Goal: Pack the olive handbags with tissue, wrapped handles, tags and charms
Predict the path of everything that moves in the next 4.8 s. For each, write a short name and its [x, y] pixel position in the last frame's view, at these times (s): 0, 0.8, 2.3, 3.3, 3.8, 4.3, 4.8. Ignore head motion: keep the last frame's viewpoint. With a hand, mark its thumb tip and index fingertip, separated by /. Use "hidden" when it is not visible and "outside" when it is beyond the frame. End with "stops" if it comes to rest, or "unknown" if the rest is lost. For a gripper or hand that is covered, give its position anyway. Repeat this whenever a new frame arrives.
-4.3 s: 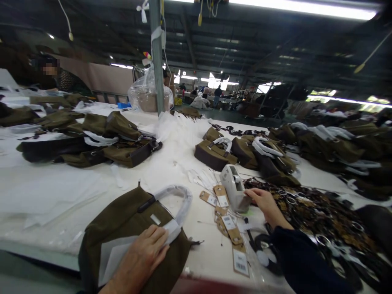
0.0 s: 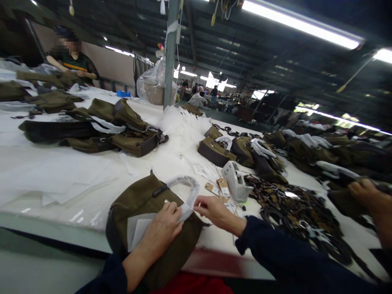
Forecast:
olive handbag: [153, 226] [153, 226] [153, 226] [153, 226] [153, 226] [158, 242] [163, 218]
white tissue wrap: [154, 226] [156, 225] [157, 237] [163, 246] [167, 249] [177, 247] [189, 219]
left hand: [180, 221]/[184, 215] [185, 214]/[185, 215] [153, 231]/[149, 236] [157, 257]/[153, 268] [158, 257]/[152, 254] [180, 245]/[165, 240] [195, 220]/[180, 212]
right hand: [194, 212]/[194, 214] [187, 213]/[187, 212] [173, 220]/[175, 220] [179, 241]/[181, 236] [187, 241]/[184, 237] [195, 264]/[183, 280] [223, 217]/[215, 225]

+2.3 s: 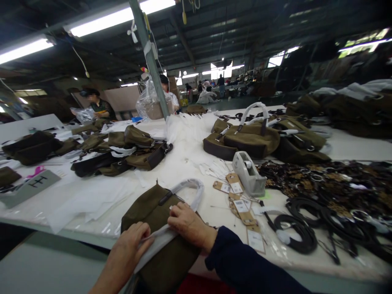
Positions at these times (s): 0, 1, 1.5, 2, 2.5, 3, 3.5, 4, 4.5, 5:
olive handbag: [159, 231] [159, 231] [159, 231] [160, 247] [167, 228] stops
white tissue wrap: [154, 243] [158, 250] [164, 254] [171, 251] [183, 222] [179, 223] [179, 223] [179, 223] [174, 223] [171, 224]
piece of clear tape: hidden hidden hidden hidden hidden hidden [257, 177] [259, 191] [180, 226] [178, 230]
left hand: [152, 237]/[148, 242] [151, 262]/[149, 272] [158, 262]/[153, 259] [170, 251]/[160, 246] [187, 224]/[176, 217] [184, 225]/[176, 215] [185, 226]/[176, 214] [185, 225]/[175, 214] [182, 227]/[175, 215] [178, 230]/[173, 215]
right hand: [168, 226]/[172, 226] [174, 246]/[176, 242] [179, 246]/[176, 243] [187, 270]/[184, 286] [213, 219]/[212, 227] [258, 174]/[259, 179] [259, 173]/[261, 177] [257, 188]/[265, 193] [181, 224]/[190, 230] [177, 227]/[190, 226]

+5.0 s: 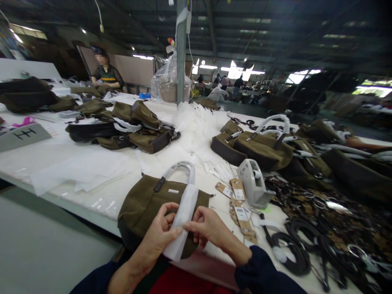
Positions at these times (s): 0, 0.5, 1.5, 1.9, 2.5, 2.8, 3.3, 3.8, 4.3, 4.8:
olive handbag: [162, 213] [162, 213] [162, 213] [162, 213] [162, 213] [162, 213] [162, 213] [162, 213] [173, 219] [164, 209]
white tissue wrap: [182, 220] [180, 220] [181, 225] [188, 228] stops
brown hang tag with barcode: hidden hidden hidden hidden [247, 205] [243, 201] [258, 225] [257, 202] [192, 217] hidden
piece of clear tape: [182, 226] [178, 216] hidden hidden hidden hidden hidden hidden hidden hidden
left hand: [185, 227]/[178, 209] [181, 221]/[177, 207] [171, 234]/[168, 223] [138, 219]/[131, 205] [147, 229]/[139, 213] unknown
right hand: [183, 224]/[194, 224] [192, 223]/[183, 215] [208, 244]/[200, 229] [218, 241]/[213, 229] [241, 203]/[240, 205] [237, 192]/[237, 196] [274, 191]/[269, 187] [274, 185]/[266, 183] [179, 186]/[177, 189] unknown

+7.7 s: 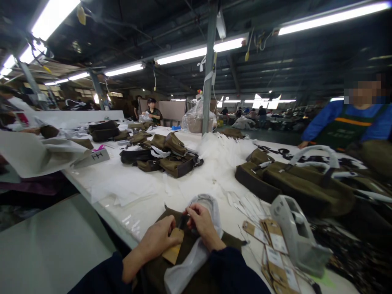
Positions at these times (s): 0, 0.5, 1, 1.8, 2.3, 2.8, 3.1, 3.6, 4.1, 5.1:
brown hang tag with barcode: [174, 246] [178, 219] [175, 229] [173, 231] stops
left hand: [177, 238]/[174, 231] [175, 223]/[176, 223] [176, 233]/[178, 233] [181, 219]/[177, 222] stops
right hand: [187, 208]/[186, 213] [184, 208]/[185, 211] [184, 211]/[185, 215] [184, 214]/[184, 218] [183, 218]/[181, 222] [182, 221]/[180, 224] stops

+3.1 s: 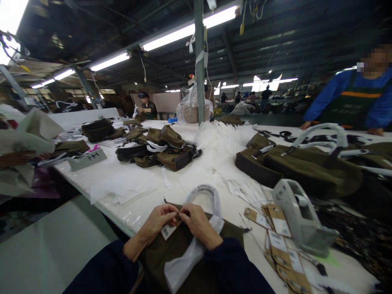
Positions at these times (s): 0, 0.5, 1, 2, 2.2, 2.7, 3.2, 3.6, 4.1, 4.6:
olive handbag: [187, 253] [187, 253] [187, 253] [187, 253] [187, 253] [187, 253] [187, 253] [189, 253] [183, 293] outside
white tissue wrap: [189, 256] [189, 256] [189, 256] [189, 256] [189, 256] [189, 256] [189, 256] [189, 256] [186, 275] outside
brown hang tag with barcode: [170, 227] [171, 228] [171, 228] [172, 229] [172, 229] [171, 233] [177, 224] [172, 227] [168, 230] [155, 254]
left hand: [179, 215]/[178, 214] [179, 214]/[178, 215] [179, 215]/[178, 214] [181, 213]/[178, 214] [176, 209]/[177, 207] [181, 217]/[179, 219] [176, 214]/[176, 207] [150, 240]/[144, 224] [145, 261]/[140, 231] [166, 235]/[165, 217]
right hand: [181, 215]/[179, 218] [182, 214]/[180, 218] [182, 216]/[179, 219] [181, 215]/[180, 220] [181, 214]/[180, 218] [180, 217]/[179, 216] [192, 206]/[192, 199] [217, 211]/[222, 206] [220, 221]/[220, 217] [227, 218]/[231, 215]

